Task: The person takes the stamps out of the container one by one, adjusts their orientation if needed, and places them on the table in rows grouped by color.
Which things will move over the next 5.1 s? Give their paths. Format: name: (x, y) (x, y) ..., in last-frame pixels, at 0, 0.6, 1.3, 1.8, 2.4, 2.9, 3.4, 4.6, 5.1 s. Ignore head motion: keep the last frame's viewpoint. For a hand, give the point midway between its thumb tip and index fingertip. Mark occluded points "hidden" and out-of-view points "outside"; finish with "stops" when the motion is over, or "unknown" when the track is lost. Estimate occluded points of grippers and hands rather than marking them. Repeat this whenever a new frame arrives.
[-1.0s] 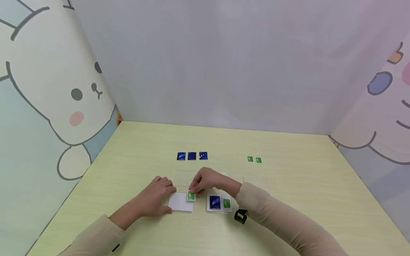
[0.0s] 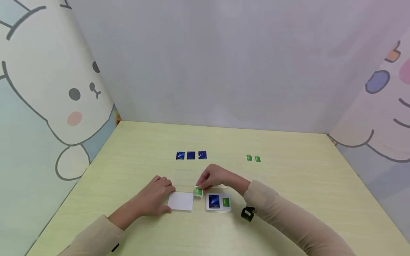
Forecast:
small green stamp: (199, 192) (203, 190) (207, 188) (209, 187) (213, 188) (215, 185) (219, 181) (226, 174) (226, 171)
right hand: (198, 190) (203, 189) (207, 187) (209, 186) (212, 186) (215, 183) (219, 178) (226, 172) (227, 169)

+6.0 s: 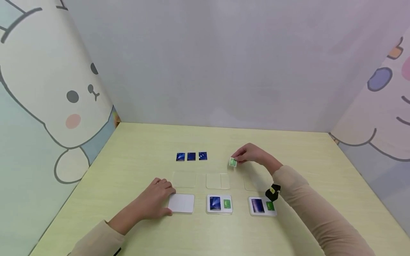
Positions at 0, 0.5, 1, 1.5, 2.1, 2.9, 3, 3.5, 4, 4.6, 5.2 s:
small green stamp: (233, 163) (236, 160) (239, 160) (242, 159) stops
right hand: (235, 160) (238, 158) (240, 157) (243, 157) (244, 155) (245, 156) (245, 157) (246, 165) (244, 174) (241, 184) (241, 190)

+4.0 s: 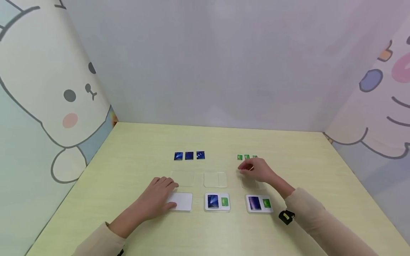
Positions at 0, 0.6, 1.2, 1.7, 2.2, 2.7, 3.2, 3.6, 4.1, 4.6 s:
left hand: (176, 198) (177, 197) (179, 197) (181, 198) (184, 198) (188, 199) (193, 200) (198, 201) (205, 202) (211, 204)
right hand: (241, 172) (238, 182) (238, 188) (239, 197) (238, 204) (237, 205) (233, 204) (228, 204) (225, 206) (224, 206)

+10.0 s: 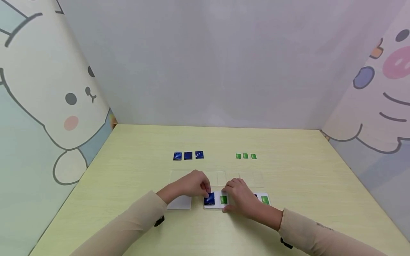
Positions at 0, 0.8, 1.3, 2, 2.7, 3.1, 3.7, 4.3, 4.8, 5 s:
dark blue square stamp: (209, 199) (204, 191) (197, 190) (188, 183) (180, 180) (175, 178) (170, 174) (167, 172) (165, 171) (165, 169)
left hand: (208, 198) (203, 190) (195, 188) (186, 181) (178, 178) (173, 176) (168, 172) (165, 170) (162, 169) (163, 167)

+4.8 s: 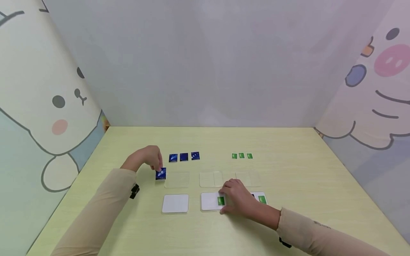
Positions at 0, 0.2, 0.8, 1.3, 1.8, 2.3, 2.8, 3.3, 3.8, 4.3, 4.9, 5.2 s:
dark blue square stamp: (161, 174) (160, 172) (161, 166) (161, 164) (163, 162) (162, 159) (162, 158) (163, 158) (163, 158) (164, 158) hidden hidden
left hand: (158, 171) (158, 169) (159, 165) (159, 162) (160, 160) (159, 157) (160, 156) (160, 155) (161, 155) (164, 156) (176, 158) (183, 162)

